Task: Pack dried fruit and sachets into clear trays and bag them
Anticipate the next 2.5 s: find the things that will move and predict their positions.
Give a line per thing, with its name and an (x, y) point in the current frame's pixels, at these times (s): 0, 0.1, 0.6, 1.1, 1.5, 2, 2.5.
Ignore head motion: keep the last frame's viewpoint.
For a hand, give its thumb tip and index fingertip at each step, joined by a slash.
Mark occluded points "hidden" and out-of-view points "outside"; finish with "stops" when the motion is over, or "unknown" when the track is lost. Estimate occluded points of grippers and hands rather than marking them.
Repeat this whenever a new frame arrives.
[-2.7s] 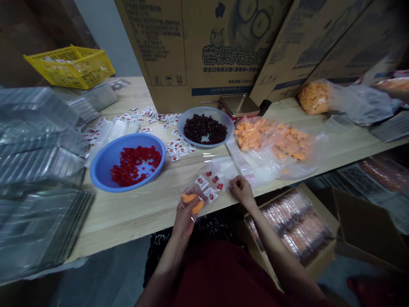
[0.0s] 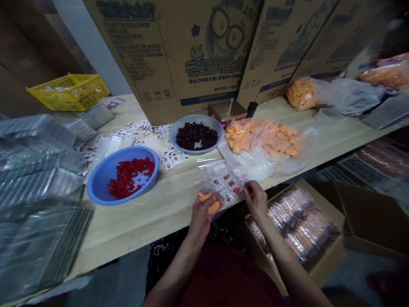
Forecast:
clear compartment tray with fruit and sachets: (221, 190) (221, 189) (220, 188) (218, 190) (217, 189) (220, 191) (227, 183)
clear plastic bag: (229, 182) (229, 181) (226, 181) (222, 183) (220, 183) (222, 186) (227, 183)
left hand: (214, 196)/(208, 192) (215, 196)/(208, 192) (214, 194)/(207, 191) (217, 194)/(212, 192) (216, 195)/(213, 191) (210, 197)/(212, 196) (214, 200)/(217, 200)
right hand: (246, 187)/(244, 187) (247, 187)/(244, 187) (237, 196)/(234, 189) (221, 180)/(224, 181) (218, 179)/(217, 183) (219, 206)/(219, 198) (226, 211)/(217, 201)

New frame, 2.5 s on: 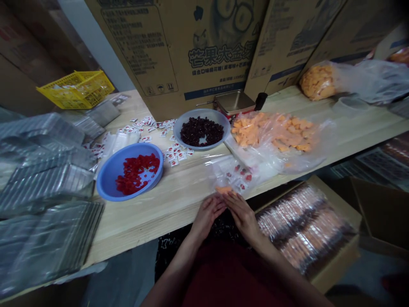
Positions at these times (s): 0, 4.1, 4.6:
left hand: (219, 199)/(223, 198) (1, 262)/(2, 265) outside

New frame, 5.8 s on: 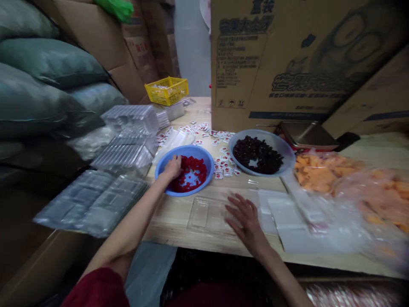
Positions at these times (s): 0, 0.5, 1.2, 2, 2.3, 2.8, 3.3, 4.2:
red dried fruit piece: hidden hidden (210, 179) (233, 210) stops
dark dried fruit piece: hidden hidden (269, 156) (243, 190) (240, 198) (235, 209) stops
red dried fruit piece: hidden hidden hidden hidden hidden hidden (210, 190) (230, 221)
dark dried fruit piece: hidden hidden hidden hidden hidden hidden (269, 158) (235, 221)
left hand: (182, 169)/(182, 161) (182, 168)/(184, 168) (210, 180)/(212, 175) (215, 199)/(219, 195) (191, 174)/(192, 170) (180, 175)/(180, 173) (211, 188)/(210, 184) (188, 179)/(189, 178)
right hand: (230, 219)/(226, 208) (237, 158)/(232, 151) (270, 162)/(267, 156) (247, 190)/(248, 191) (229, 209)/(227, 215) (260, 161)/(257, 159) (268, 162)/(266, 159) (254, 208)/(248, 207)

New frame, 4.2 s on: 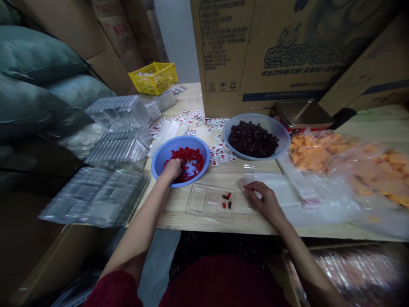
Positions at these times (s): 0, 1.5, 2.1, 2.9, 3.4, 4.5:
small white and red sachet: hidden hidden hidden (215, 196) (214, 208) (217, 206)
small white and red sachet: hidden hidden hidden (242, 180) (216, 192) (216, 192)
left hand: (183, 170)/(184, 168) (220, 182)/(223, 180) (218, 176)/(224, 167) (214, 190)/(217, 188) (213, 199)/(211, 203) (210, 205)/(209, 196)
right hand: (247, 191)/(242, 191) (259, 146)/(257, 146) (229, 177)/(226, 167) (242, 181)/(238, 177) (231, 205)/(233, 185) (353, 185)/(350, 182)

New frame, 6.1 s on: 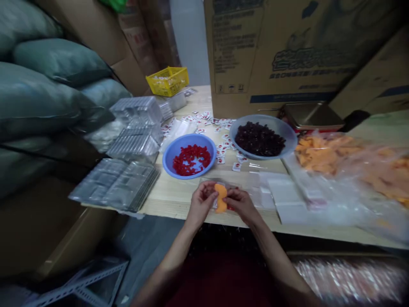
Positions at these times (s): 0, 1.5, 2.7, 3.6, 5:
clear plastic tray lid: hidden hidden (134, 183) (133, 182) (183, 197)
orange dried mango pieces: (220, 197) (206, 194) stops
left hand: (219, 191)/(217, 184) (202, 195)/(206, 187) (137, 185)/(135, 189) (136, 189)/(139, 190) (156, 205)/(164, 205)
right hand: (222, 200)/(224, 199) (209, 195)/(203, 190) (202, 193)/(199, 193) (207, 198)/(204, 196) (209, 205)/(216, 175)

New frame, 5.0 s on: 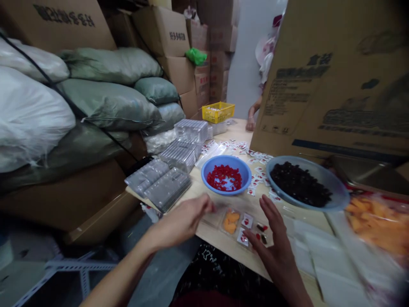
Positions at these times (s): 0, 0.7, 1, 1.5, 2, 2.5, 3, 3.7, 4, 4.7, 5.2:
clear compartment tray: (245, 229) (245, 229) (243, 220) (240, 237) (249, 237) (246, 242) (232, 226) (242, 232) (263, 232) (276, 262) (277, 242)
clear plastic tray lid: (231, 213) (246, 224) (243, 220) (240, 237) (249, 236) (248, 242) (232, 226) (242, 232) (264, 232) (278, 262) (278, 242)
clear plastic bag: hidden hidden hidden hidden (302, 238) (302, 238) (313, 249) (315, 254) (314, 246) (316, 250) (312, 245)
orange dried mango pieces: (231, 222) (231, 222) (231, 214) (226, 230) (233, 228) (232, 238) (218, 227) (228, 232) (247, 231) (259, 256) (263, 244)
small white and red sachet: (244, 237) (244, 237) (241, 227) (239, 246) (247, 247) (248, 255) (234, 235) (246, 242) (266, 243) (281, 278) (283, 255)
small white and red sachet: (247, 221) (247, 221) (245, 213) (241, 228) (250, 227) (247, 232) (232, 215) (242, 221) (261, 220) (278, 250) (276, 232)
red dried fruit pieces: hidden (260, 244) (257, 238) (255, 256) (268, 258) (271, 259) (254, 235) (266, 243) (291, 247) hidden hidden
left hand: (208, 211)/(213, 214) (228, 208)/(227, 202) (227, 203)/(225, 201) (223, 219)/(220, 220) (236, 231)/(237, 224) (236, 243)/(236, 229) (224, 229)/(222, 216) (234, 231)/(233, 222) (253, 234)/(252, 221) (270, 260)/(264, 247) (273, 249)/(266, 235)
right hand: (248, 232)/(259, 204) (268, 231)/(271, 224) (264, 224)/(266, 220) (261, 235)/(262, 226) (273, 238)/(272, 235) (281, 241)/(276, 233) (325, 280)/(325, 284) (317, 274)/(325, 290) (306, 262)/(314, 276) (316, 264)/(309, 263) (316, 268)/(311, 271)

